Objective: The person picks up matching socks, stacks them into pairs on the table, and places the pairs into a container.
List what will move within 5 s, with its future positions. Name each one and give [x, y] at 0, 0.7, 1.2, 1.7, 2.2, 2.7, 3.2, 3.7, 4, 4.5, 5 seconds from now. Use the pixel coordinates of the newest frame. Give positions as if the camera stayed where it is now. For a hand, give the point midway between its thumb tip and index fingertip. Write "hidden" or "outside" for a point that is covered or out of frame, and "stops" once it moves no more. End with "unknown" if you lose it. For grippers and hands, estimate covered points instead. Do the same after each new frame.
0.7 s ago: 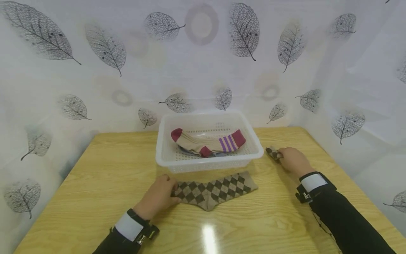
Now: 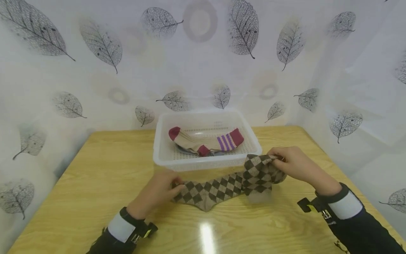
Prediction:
brown argyle sock: [260, 173] [218, 190] [219, 188] [218, 201] [219, 202] [212, 199] [216, 196] [212, 185] [211, 184] [208, 190] [207, 191]
left hand: [183, 187] [197, 190] [214, 178] [212, 167] [191, 179] [182, 176] [183, 173] [169, 178] [167, 178] [167, 181] [167, 184]
right hand: [269, 160] [232, 178] [226, 199] [223, 201] [232, 200] [237, 211] [239, 199] [248, 172] [251, 166] [243, 171] [245, 175]

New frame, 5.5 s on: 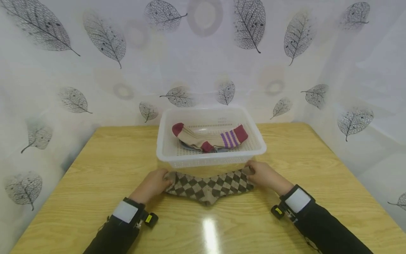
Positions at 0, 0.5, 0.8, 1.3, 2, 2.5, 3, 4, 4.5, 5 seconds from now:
brown argyle sock: [209, 187] [210, 186] [210, 186] [209, 186] [209, 186] [210, 179] [213, 163] [211, 130] [210, 140] [210, 141]
brown argyle sock: hidden hidden hidden hidden hidden [205, 170] [208, 153] [207, 138] [206, 146] [206, 147]
left hand: [170, 180] [172, 178] [171, 177] [169, 178] [170, 184] [163, 175] [165, 156] [173, 118] [181, 125] [181, 129]
right hand: [246, 173] [246, 174] [246, 174] [249, 179] [249, 176] [259, 173] [272, 157] [246, 121] [241, 126] [241, 133]

